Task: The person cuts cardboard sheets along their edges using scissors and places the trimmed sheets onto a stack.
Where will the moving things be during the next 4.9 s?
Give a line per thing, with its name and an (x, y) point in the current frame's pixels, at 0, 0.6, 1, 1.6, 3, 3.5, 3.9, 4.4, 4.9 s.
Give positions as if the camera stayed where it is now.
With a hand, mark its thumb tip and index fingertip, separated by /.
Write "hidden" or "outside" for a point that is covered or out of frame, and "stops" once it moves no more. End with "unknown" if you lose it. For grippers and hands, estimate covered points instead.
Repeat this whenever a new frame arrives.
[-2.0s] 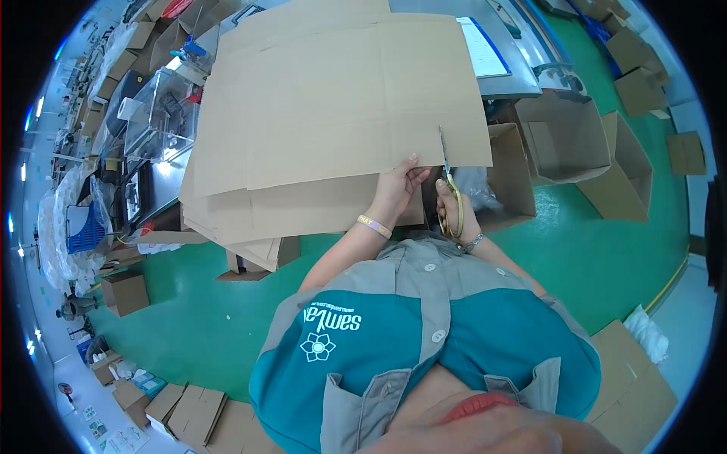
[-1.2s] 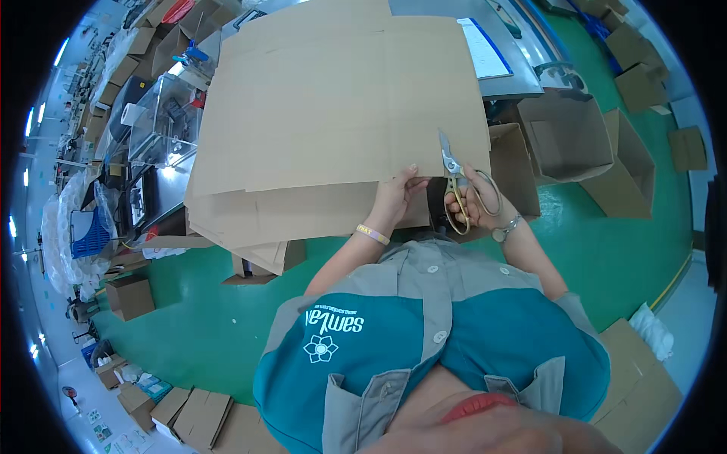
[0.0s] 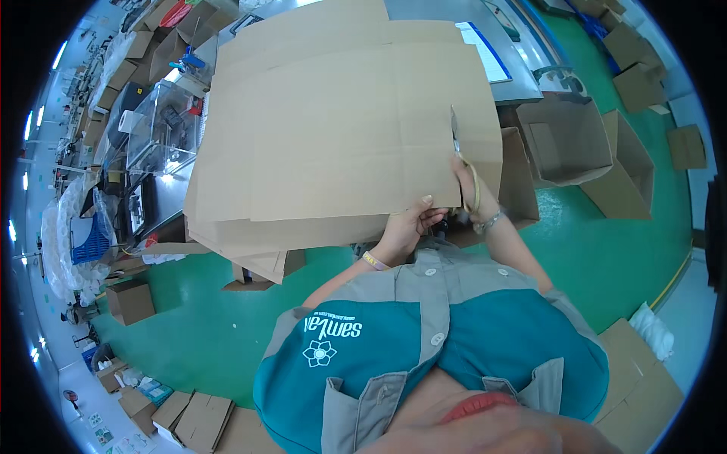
gold-handled scissors: (460, 155) (460, 140) (456, 115) (451, 74) (470, 28) (502, 65) (475, 106) (501, 150) (508, 127)
plain cardboard sheet: (346, 131) (339, 136) (336, 135) (328, 111) (355, 64) (315, 59) (151, 125) (149, 116) (160, 111)
cardboard offcut strip: hidden hidden hidden hidden (484, 29) (494, 95) (495, 77) stops
left hand: (425, 194)/(434, 192) (427, 197)/(436, 193) (428, 198)/(436, 194) (430, 164)/(440, 162) (473, 115)/(482, 118) (426, 127)/(431, 125) (208, 134)/(202, 134) (190, 130)/(194, 128) (374, 168)/(388, 163)
right hand: (456, 155)/(438, 166) (454, 135)/(438, 140) (451, 112)/(437, 119) (439, 69)/(428, 76) (463, 22)/(451, 30) (487, 58)/(495, 70) (471, 123)/(476, 122) (492, 162)/(499, 163) (497, 142)/(507, 141)

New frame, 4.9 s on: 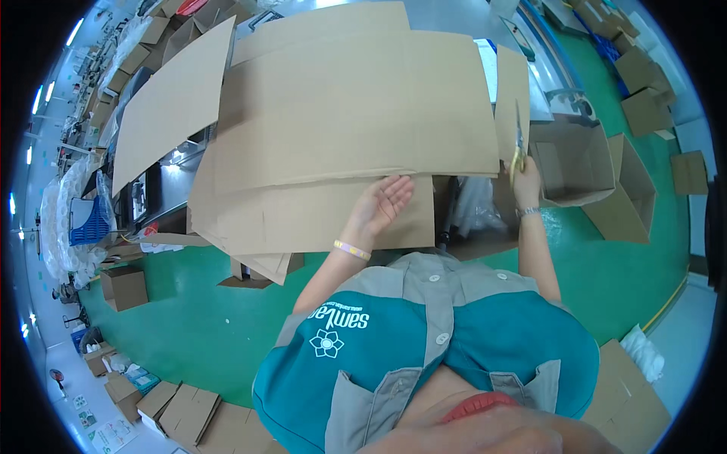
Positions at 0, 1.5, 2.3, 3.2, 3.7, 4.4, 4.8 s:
gold-handled scissors: (519, 148) (507, 188) (471, 191) (468, 185) (471, 182) (472, 172) (474, 162)
plain cardboard sheet: (358, 108) (365, 97) (369, 104) (364, 115) (361, 119) stops
left hand: (386, 178)/(400, 174) (404, 149)/(409, 149) (427, 159)/(430, 158) (427, 170)/(434, 167) (421, 180)/(429, 178) (431, 192)/(440, 190) (435, 195)/(443, 194)
right hand: (507, 162)/(517, 161) (492, 207)/(491, 207) (464, 193)/(463, 215) (464, 183)/(463, 211) (481, 169)/(469, 196) (471, 170)/(460, 190) (467, 159)/(452, 167)

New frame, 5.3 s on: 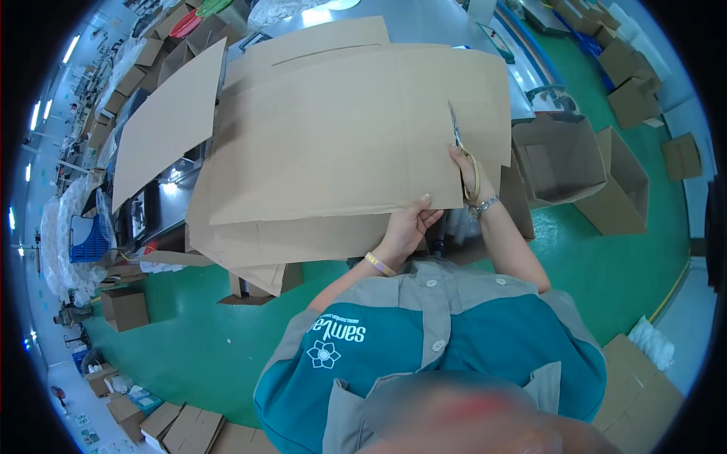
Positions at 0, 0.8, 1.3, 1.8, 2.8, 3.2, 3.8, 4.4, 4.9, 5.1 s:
gold-handled scissors: (460, 145) (482, 86) (484, 72) (477, 65) (496, 94) (593, 168) (479, 157) (504, 155) (489, 219) (466, 216)
plain cardboard sheet: (352, 132) (371, 106) (375, 94) (372, 96) (366, 95) (450, 61) (153, 114) (172, 122) stops
stapled cardboard sheet: hidden hidden hidden (323, 159) (323, 159) (323, 159) (323, 159) (329, 109) (347, 119) (349, 115)
cardboard offcut strip: hidden hidden hidden (493, 59) (493, 59) (491, 78) (487, 106) (491, 95) (493, 108) (493, 108)
left hand: (425, 197)/(433, 193) (456, 165)/(462, 164) (464, 150)/(469, 150) (465, 148)/(470, 148) (451, 148)/(455, 145) (440, 135)/(446, 126) (156, 140)/(152, 144) (244, 167)/(258, 167) (403, 157)/(406, 153) (406, 155)/(409, 151)
right hand: (453, 143)/(439, 151) (471, 83)/(458, 89) (472, 65)/(463, 72) (472, 59)/(461, 65) (480, 89)/(471, 92) (579, 146)/(573, 131) (466, 165)/(476, 168) (488, 146)/(486, 148) (476, 228)/(471, 235) (461, 225)/(455, 233)

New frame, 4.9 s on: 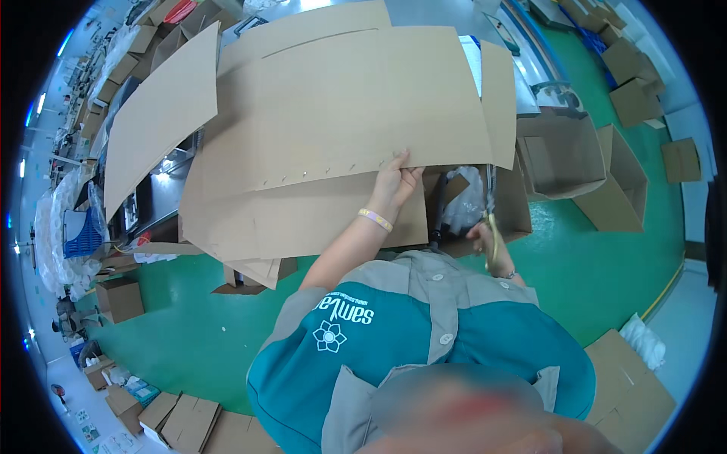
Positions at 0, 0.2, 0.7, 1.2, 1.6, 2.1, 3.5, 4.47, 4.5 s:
gold-handled scissors: (491, 216) (467, 211) (458, 186) (460, 178) (457, 176) (457, 170) (454, 148) (455, 112) (456, 109)
stapled cardboard sheet: (346, 108) (349, 104) (351, 106) (354, 111) (353, 115) (352, 117) (347, 124) stops
left hand: (404, 148)/(408, 145) (408, 147)/(411, 142) (410, 149)/(414, 144) (424, 161)/(430, 159) (420, 166)/(427, 163) (419, 169)/(426, 170) (422, 182)/(430, 186) (430, 185)/(438, 186) (432, 185)/(440, 187)
right hand: (477, 224)/(472, 230) (462, 221)/(455, 228) (450, 192)/(448, 213) (458, 179)/(455, 205) (460, 168)/(452, 195) (465, 158)/(453, 174) (449, 146)/(439, 161) (446, 110)/(435, 121) (447, 106)/(434, 119)

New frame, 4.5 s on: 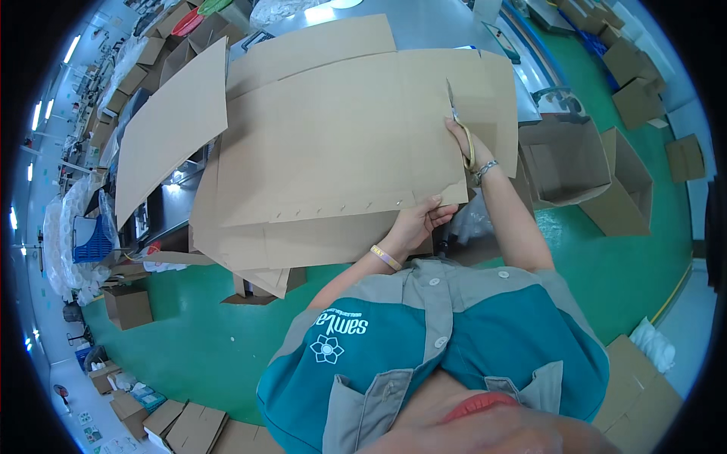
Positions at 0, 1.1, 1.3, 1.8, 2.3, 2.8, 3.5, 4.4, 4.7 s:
gold-handled scissors: (458, 120) (450, 63) (453, 64) (450, 61) (472, 92) (511, 146) (481, 187) (474, 188) (474, 182)
stapled cardboard sheet: (352, 136) (339, 110) (342, 106) (341, 109) (325, 115) (343, 106) (358, 106) (355, 109) (358, 113)
cardboard offcut strip: hidden hidden hidden (467, 59) (466, 135) (486, 103) stops
left hand: (436, 196)/(443, 198) (441, 159)/(449, 161) (442, 158)/(449, 161) (442, 163)/(452, 165) (381, 167)/(391, 160) (423, 154)/(430, 152) (441, 153)/(445, 153) (445, 159)/(449, 159) (446, 163)/(451, 163)
right hand: (449, 118)/(437, 131) (440, 59)/(429, 69) (441, 60)/(431, 68) (439, 56)/(432, 62) (458, 88)/(460, 101) (496, 143)/(499, 150) (473, 186)/(469, 204) (467, 185)/(467, 210) (467, 178)/(465, 204)

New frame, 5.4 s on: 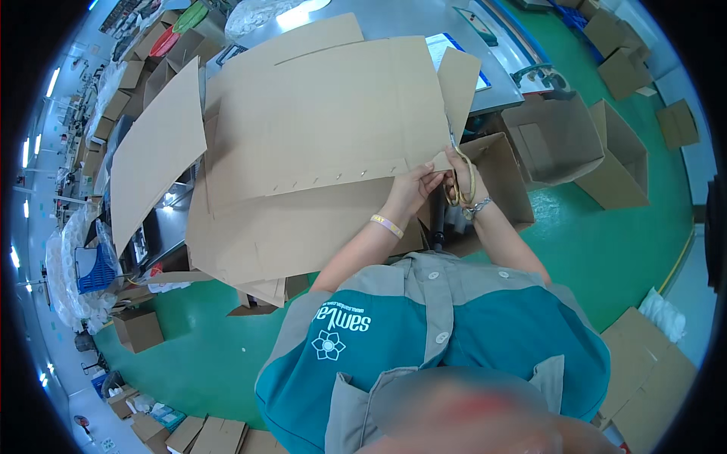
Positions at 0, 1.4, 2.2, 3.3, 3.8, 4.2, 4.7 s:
gold-handled scissors: (458, 157) (485, 124) (409, 186) (454, 104) (517, 169) (482, 218) (454, 186)
stapled cardboard sheet: (329, 118) (339, 81) (136, 150) (157, 152) stops
long cardboard sheet: (312, 227) (312, 227) (312, 227) (304, 151) (351, 124) (348, 118) (351, 113)
cardboard offcut strip: (459, 89) (459, 89) (459, 89) (441, 100) (459, 82) (471, 70) (471, 70)
left hand: (429, 163)/(438, 162) (407, 131)/(417, 126) (174, 135)/(175, 134) (256, 292)/(256, 284) (265, 231)/(296, 194) (414, 165)/(420, 163) (416, 163)/(420, 163)
right hand: (451, 146)/(443, 167) (473, 116)/(475, 118) (405, 210)/(420, 211) (448, 92)/(429, 96) (500, 158)/(500, 160) (473, 230)/(471, 232) (449, 192)/(448, 209)

